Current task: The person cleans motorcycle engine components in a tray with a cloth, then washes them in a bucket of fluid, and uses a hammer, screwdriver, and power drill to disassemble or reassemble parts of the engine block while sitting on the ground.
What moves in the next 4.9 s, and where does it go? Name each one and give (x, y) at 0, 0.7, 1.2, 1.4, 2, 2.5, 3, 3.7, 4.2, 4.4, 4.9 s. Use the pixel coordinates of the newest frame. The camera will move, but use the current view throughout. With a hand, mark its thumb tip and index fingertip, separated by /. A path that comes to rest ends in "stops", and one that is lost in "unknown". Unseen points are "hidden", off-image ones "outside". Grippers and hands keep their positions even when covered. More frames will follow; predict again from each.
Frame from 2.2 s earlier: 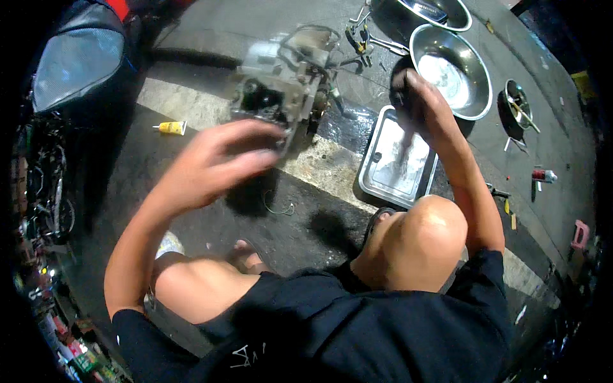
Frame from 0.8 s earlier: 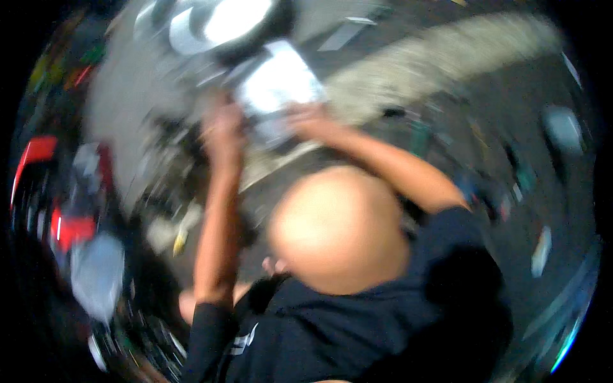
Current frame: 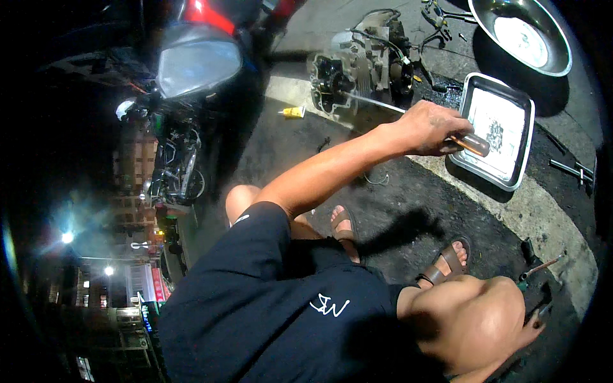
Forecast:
long screwdriver with amber handle: (421, 119) (413, 121) (414, 116) (412, 120) (405, 117) (409, 126) (409, 121) (404, 125) (399, 125) (403, 129) (414, 106)
pick hammer: (538, 316) (498, 174) (481, 184) (475, 187) (464, 191) (473, 194) (470, 192) (470, 201) (461, 195) (476, 199) (492, 199)
left hand: (455, 149)/(469, 130) (444, 152)/(452, 135) (444, 143)/(453, 128) (440, 143)/(452, 131) (432, 136)/(438, 130) (435, 145)/(440, 140) (436, 141)/(442, 137) (430, 142)/(437, 139) (428, 144)/(434, 141) (440, 146)/(445, 141) (454, 123)/(459, 113)
right hand: (539, 307)/(540, 314) (487, 180)/(485, 175) (473, 189)/(469, 190) (469, 191)/(464, 194) (458, 191)/(453, 198) (466, 195)/(461, 202) (464, 196)/(459, 202) (462, 201)/(457, 207) (458, 201)/(454, 205) (469, 198)/(465, 202) (484, 197)/(481, 201)

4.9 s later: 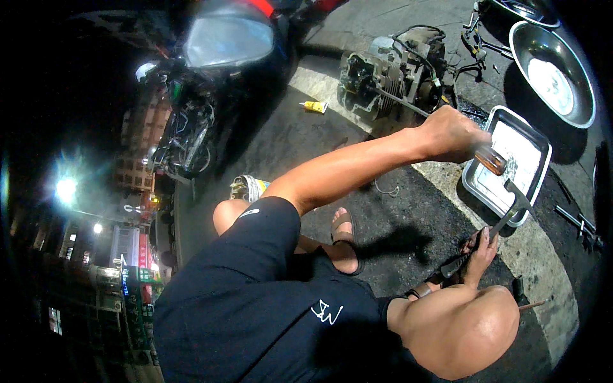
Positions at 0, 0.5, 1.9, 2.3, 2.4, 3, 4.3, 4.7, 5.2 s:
long screwdriver with amber handle: (441, 124) (438, 118) (437, 128) (430, 121) (427, 118) (433, 122) stops
pick hammer: (494, 231) (499, 235) (503, 225) (499, 224) (501, 223) (512, 256) (505, 228) (491, 221) (513, 250)
left hand: (475, 150)/(482, 142) (467, 139)/(478, 132) (465, 152)/(473, 147) (457, 146)/(468, 136) (455, 143)/(467, 133) (456, 145)/(466, 137) (458, 144)/(466, 136) (460, 144)/(465, 137) (462, 142)/(465, 136)
right hand: (487, 228)/(484, 231) (490, 233)/(486, 235) (488, 224)/(487, 220) (484, 223)/(484, 219) (484, 224)/(486, 219) (483, 238)/(481, 231) (487, 228)/(491, 219) (475, 230)/(480, 220) (482, 227)/(480, 223)

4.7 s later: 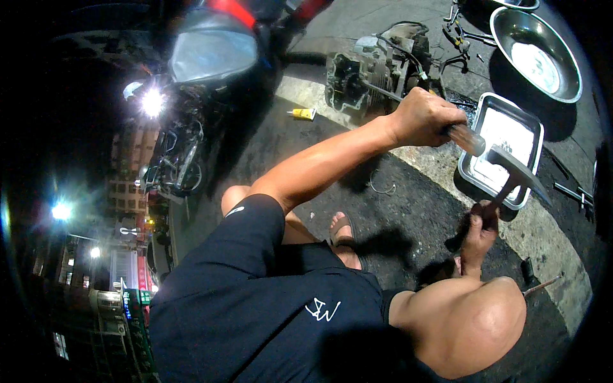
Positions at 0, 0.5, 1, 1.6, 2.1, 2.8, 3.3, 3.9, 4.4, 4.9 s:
pick hammer: (492, 206) (518, 231) (504, 210) (487, 205) (501, 210) (498, 204) (488, 206) (474, 197) (485, 205) (519, 233)
right hand: (478, 217)/(481, 206) (484, 213)/(481, 209) (486, 215)/(491, 204) (471, 213)/(477, 201) (488, 209)/(489, 200) (478, 210)/(481, 200) (475, 204)/(472, 201) (463, 197)/(464, 195) (473, 205)/(471, 208) (476, 218)/(482, 204)

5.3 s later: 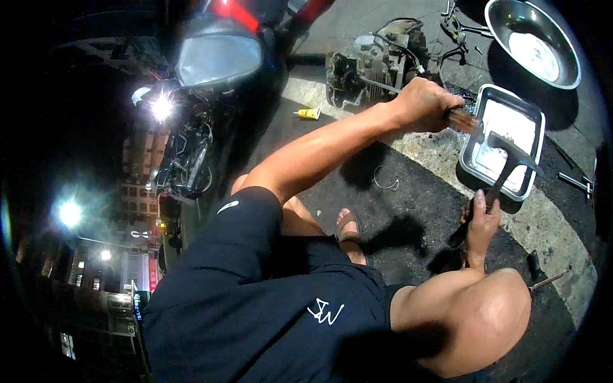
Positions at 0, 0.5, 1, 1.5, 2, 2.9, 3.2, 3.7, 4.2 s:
long screwdriver with amber handle: (421, 100) (427, 136) (418, 113) (399, 106) (382, 99) (417, 86) (426, 88) (465, 218) (410, 224)
pick hammer: (492, 195) (495, 204) (496, 199) (506, 197) (500, 210) (505, 181) (512, 191) (498, 291) (487, 271)
left hand: (453, 118)/(452, 112) (450, 164)/(453, 155) (446, 138)/(448, 129) (445, 134)/(445, 128) (440, 135)/(437, 124) (459, 108)/(459, 95) (457, 112)/(464, 103) (474, 232)/(485, 223) (451, 220)/(456, 211)
right hand: (480, 192)/(477, 195) (483, 203)/(480, 208) (487, 201)/(485, 203) (501, 201)/(503, 203) (501, 212)/(504, 210) (504, 188)/(504, 190) (507, 193)/(507, 197) (516, 261)/(516, 259) (472, 293)/(483, 291)

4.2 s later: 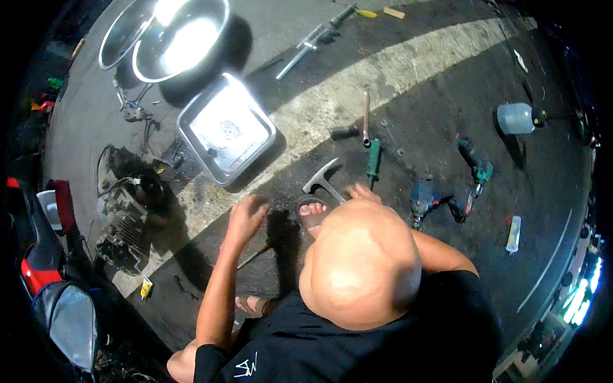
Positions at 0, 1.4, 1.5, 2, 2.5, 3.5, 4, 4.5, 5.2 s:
blue cordless impact wrench: (436, 199) (436, 199) (436, 199) (436, 199) (436, 199) (421, 179) (338, 113) (355, 101) (357, 108)
long dark steel socket: (343, 15) (341, 25) (332, 29) (316, 138) stops
shiny chrome deep socket: (417, 222) (417, 222) (417, 222) (417, 222) (417, 222) (310, 193) (267, 181) (277, 205) (271, 217)
left hand: (265, 208)/(261, 198) (237, 234)/(238, 231) (235, 230)/(236, 227) (210, 194)/(212, 187) (252, 240)/(251, 230) (234, 204)/(234, 194) (277, 183)/(268, 177) (269, 207)/(267, 200) (237, 211)/(225, 206)
right hand: (344, 203)/(348, 190) (339, 19)/(342, 17) (343, 31)/(343, 30) (347, 139)/(345, 126) (440, 178)/(445, 163) (424, 194)/(422, 175) (341, 135)/(344, 130) (352, 114)/(364, 115) (217, 67)/(211, 54)

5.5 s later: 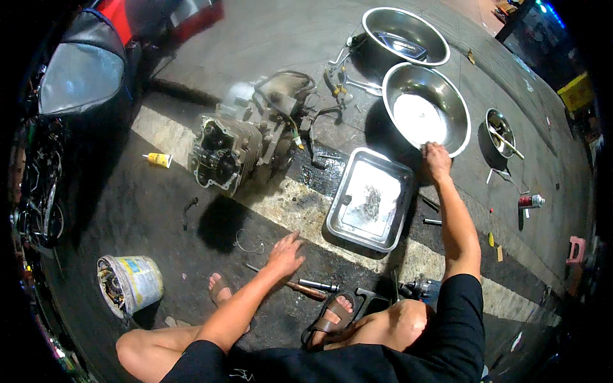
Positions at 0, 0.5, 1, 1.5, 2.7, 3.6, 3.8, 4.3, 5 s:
blue cordless impact wrench: (421, 291) (421, 291) (421, 291) (421, 291) (421, 291) (421, 291) (423, 297) (421, 327) (381, 234)
large round steel basin: (426, 110) (435, 146) stops
socket with long driver bit: hidden hidden hidden (378, 93) (330, 235) (294, 187) (288, 193) (269, 181) (266, 186)
left hand: (302, 259)/(301, 241) (296, 252)/(290, 223) (298, 255)/(293, 226) (298, 253)/(293, 224) (323, 247)/(332, 234) (279, 188)/(298, 179) (282, 195)/(304, 189) (279, 196)/(296, 186) (277, 199)/(296, 187)
right hand: (424, 150)/(428, 148) (389, 93)/(392, 81) (372, 92)/(382, 80) (372, 95)/(379, 86) (429, 315)/(433, 311) (380, 342)/(387, 344) (413, 339)/(413, 342) (394, 364)/(422, 354) (373, 262)/(363, 253)

